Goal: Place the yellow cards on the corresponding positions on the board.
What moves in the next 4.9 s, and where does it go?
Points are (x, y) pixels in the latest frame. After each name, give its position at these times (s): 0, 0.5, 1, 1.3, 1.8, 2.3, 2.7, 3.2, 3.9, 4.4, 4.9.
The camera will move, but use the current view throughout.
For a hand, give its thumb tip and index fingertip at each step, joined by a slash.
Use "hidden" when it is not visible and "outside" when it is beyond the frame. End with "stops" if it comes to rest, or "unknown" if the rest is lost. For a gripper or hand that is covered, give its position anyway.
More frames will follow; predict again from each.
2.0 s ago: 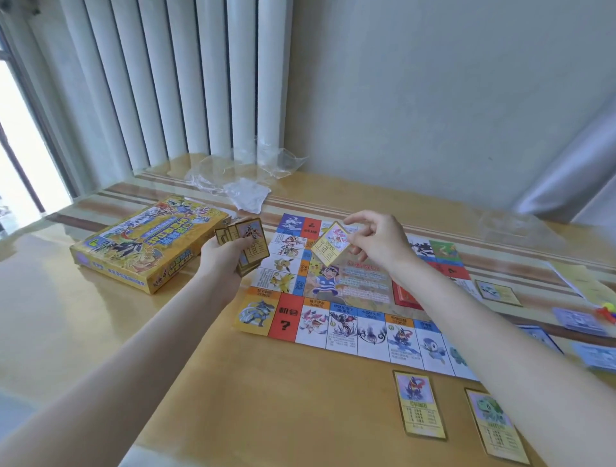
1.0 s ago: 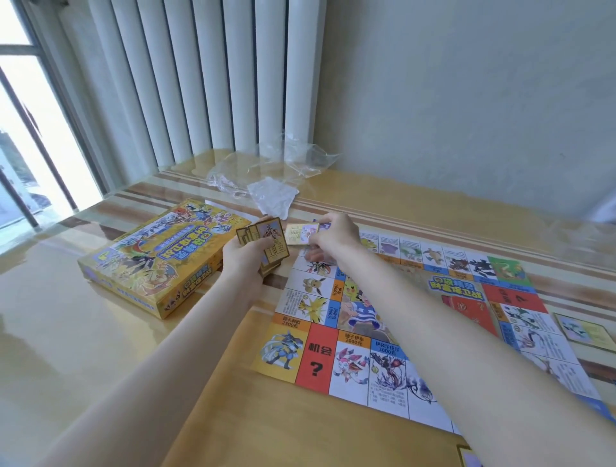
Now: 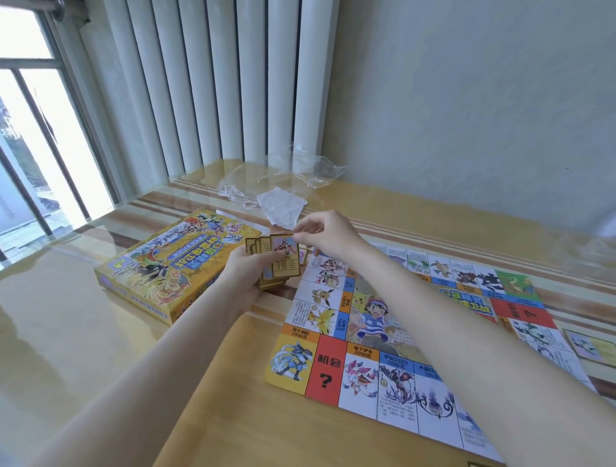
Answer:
stack of yellow cards: (274, 258) (263, 245) (261, 244) (262, 244) (240, 237) (246, 248) (287, 283) (311, 314) (338, 330) (346, 336) (295, 294)
yellow card with white and red creature: (302, 256) (302, 256) (296, 234) (305, 245) (289, 254) stops
yellow card with pink creature: (285, 255) (274, 241) (273, 241) (283, 245) (272, 220) (279, 233) (326, 270) (392, 344) (391, 350) hidden hidden
yellow card with yellow duck: hidden hidden hidden hidden hidden hidden (289, 283) (314, 314) (340, 328) (351, 332) (392, 271)
left hand: (286, 255)/(283, 249) (275, 240)/(268, 234) (275, 239)/(270, 236) (286, 239)/(279, 240) (258, 211)/(243, 226) (264, 226)/(252, 234) (310, 270)/(302, 272) (343, 306)/(345, 304) (367, 315)/(375, 319) (377, 310)/(384, 330) (303, 280)/(312, 279)
right hand: (293, 234)/(292, 232) (313, 239)/(314, 235) (296, 240)/(288, 221) (290, 230)/(296, 232) (305, 254)/(303, 242) (300, 243)/(305, 241) (335, 276)/(319, 261) (406, 330)/(383, 309) (403, 327)/(396, 324) (363, 330)/(371, 320) (394, 274)/(388, 257)

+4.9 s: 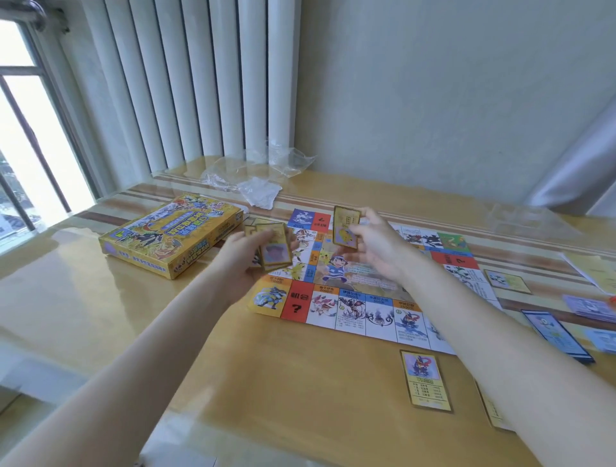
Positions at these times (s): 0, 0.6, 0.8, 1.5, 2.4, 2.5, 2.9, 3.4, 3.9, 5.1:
stack of yellow cards: (269, 246) (252, 237) (270, 231) (304, 218) (320, 215) (324, 215) (315, 214) (316, 213) (325, 210) (370, 218)
yellow card with yellow duck: (346, 227) (300, 238) (332, 213) (343, 203) (341, 207) stops
yellow card with purple blob: (274, 245) (255, 236) (274, 229) (309, 214) (327, 210) (332, 210) (359, 199) (358, 212) hidden (358, 211)
yellow card with brown creature: hidden hidden hidden hidden hidden hidden (320, 215) (323, 215) (333, 212) (406, 219)
left hand: (275, 233)/(283, 235) (255, 224)/(263, 227) (273, 217)/(277, 221) (311, 205)/(310, 211) (331, 201)/(320, 213) (333, 198)/(326, 215) (316, 200)/(328, 205) (324, 201)/(329, 207) (338, 192)/(334, 203) (374, 203)/(373, 211)
right hand: (347, 229)/(343, 217) (305, 240)/(304, 235) (337, 216)/(337, 214) (348, 207)/(350, 207) (330, 190)/(330, 196) (331, 201)/(331, 200) (366, 196)/(366, 193) (356, 205)/(357, 205) (337, 197)/(336, 196) (409, 202)/(422, 198)

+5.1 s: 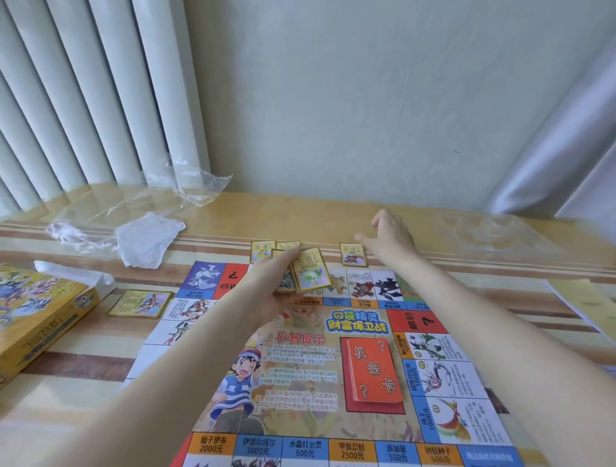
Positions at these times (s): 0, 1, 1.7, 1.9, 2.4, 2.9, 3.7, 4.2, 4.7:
stack of yellow cards: (299, 270) (249, 260) (253, 268) (249, 266) (151, 298) (17, 354) (17, 353) hidden hidden
yellow card with pink creature: hidden hidden hidden hidden hidden (45, 336) (52, 331) (144, 332) (226, 373)
yellow card with green creature: (311, 269) (310, 250) (315, 258) stops
yellow card with spiky yellow bird: hidden (254, 258) (259, 267) (261, 267) (230, 303) (54, 391) (22, 419) stops
yellow card with blue creature: hidden hidden hidden hidden hidden (1, 366) (5, 361) (87, 371) (126, 417)
left hand: (303, 248)/(303, 257) (249, 239)/(244, 246) (260, 244)/(253, 255) (261, 241)/(255, 252) (177, 277)/(185, 278) (15, 354)/(40, 314) (21, 344)/(10, 342) (106, 360)/(129, 343) (154, 390)/(178, 369)
right hand: (355, 233)/(371, 225) (314, 247)/(329, 240) (306, 233)/(314, 236) (269, 251)/(273, 242) (252, 280)/(243, 266) (103, 344)/(110, 332) (70, 274)/(83, 302) (158, 311)/(153, 305) (188, 353)/(184, 350)

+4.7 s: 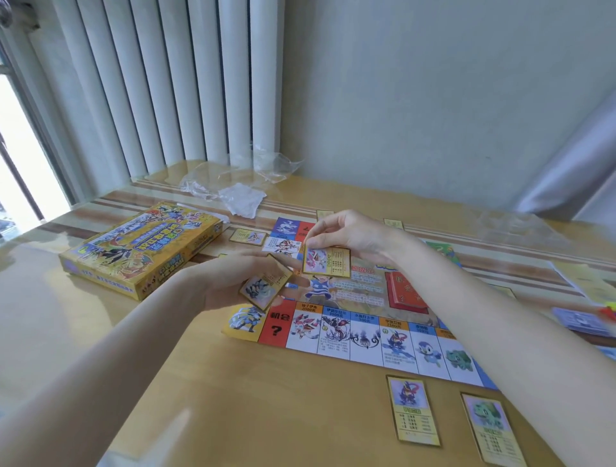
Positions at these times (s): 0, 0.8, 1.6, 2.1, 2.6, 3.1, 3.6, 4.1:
yellow card with pink creature: (326, 261) (328, 273) (321, 307) (318, 373) (298, 379) stops
yellow card with blue creature: (265, 282) (266, 299) (264, 298) (259, 305) (247, 317) (234, 302) (230, 289) (211, 293)
left hand: (284, 266)/(290, 265) (305, 290)/(301, 294) (309, 308)/(306, 291) (296, 289)/(299, 287) (235, 259)/(272, 287) (235, 242)/(267, 276) (221, 287)/(225, 290) (208, 261)/(213, 261)
right hand: (306, 247)/(306, 243) (328, 259)/(321, 263) (321, 302)/(303, 286) (303, 353)/(305, 355) (268, 359)/(278, 344) (253, 283)/(258, 276) (243, 276)/(241, 261) (216, 294)/(212, 267)

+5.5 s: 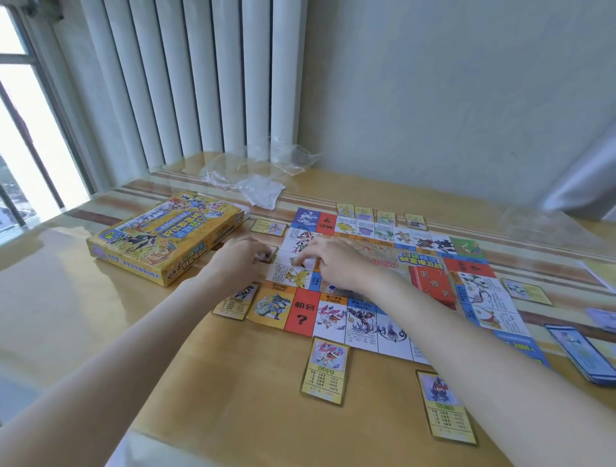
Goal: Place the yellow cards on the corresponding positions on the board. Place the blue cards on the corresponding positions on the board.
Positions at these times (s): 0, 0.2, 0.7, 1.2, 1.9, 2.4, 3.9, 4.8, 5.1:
stack of blue cards: (583, 354) (583, 354) (583, 354) (583, 354) (583, 354) (583, 357) (422, 363) (407, 326) (394, 309)
left hand: (250, 255)/(270, 245) (257, 245)/(272, 230) (268, 239)/(274, 243) (292, 229)/(305, 215) (505, 281)/(522, 276) (518, 302)/(535, 298) (437, 368)/(439, 370) (425, 313)/(439, 321) (409, 309)/(418, 307)
right hand: (327, 258)/(294, 262) (335, 258)/(296, 256) (360, 235)/(333, 236) (376, 224)/(352, 228) (593, 368)/(550, 320) (596, 378)/(558, 324) (479, 397)/(482, 380) (435, 311)/(449, 323) (435, 299)/(445, 311)

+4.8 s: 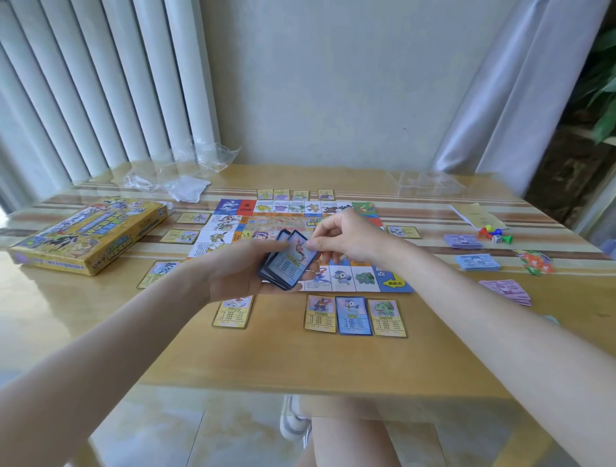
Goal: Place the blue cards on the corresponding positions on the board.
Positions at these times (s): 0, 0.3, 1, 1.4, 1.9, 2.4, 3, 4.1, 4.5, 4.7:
stack of blue cards: (286, 260) (273, 249) (246, 233) (229, 237) (222, 231) (269, 212) (332, 209) (352, 208) (286, 219) (260, 228)
blue card with serpent: (294, 257) (282, 250) (285, 241) (278, 255) (277, 237) (308, 211) (404, 223) (409, 241) stops
blue card with chandelier creature: hidden hidden (254, 233) (237, 236) (229, 230) (275, 213) (338, 208) (362, 208) (317, 246) (284, 291)
left hand: (294, 247)/(309, 252) (281, 246)/(291, 244) (247, 231)/(251, 228) (230, 236)/(233, 233) (222, 229)/(225, 228) (270, 211)/(270, 211) (333, 207)/(332, 207) (358, 206)/(355, 209) (292, 210)/(292, 214) (266, 218)/(268, 222)
right hand: (305, 245)/(312, 251) (297, 235)/(304, 241) (301, 231)/(298, 225) (291, 244)/(286, 240) (295, 229)/(292, 226) (322, 207)/(323, 208) (400, 218)/(400, 212) (366, 202)/(369, 207) (322, 236)/(327, 233) (288, 278)/(291, 274)

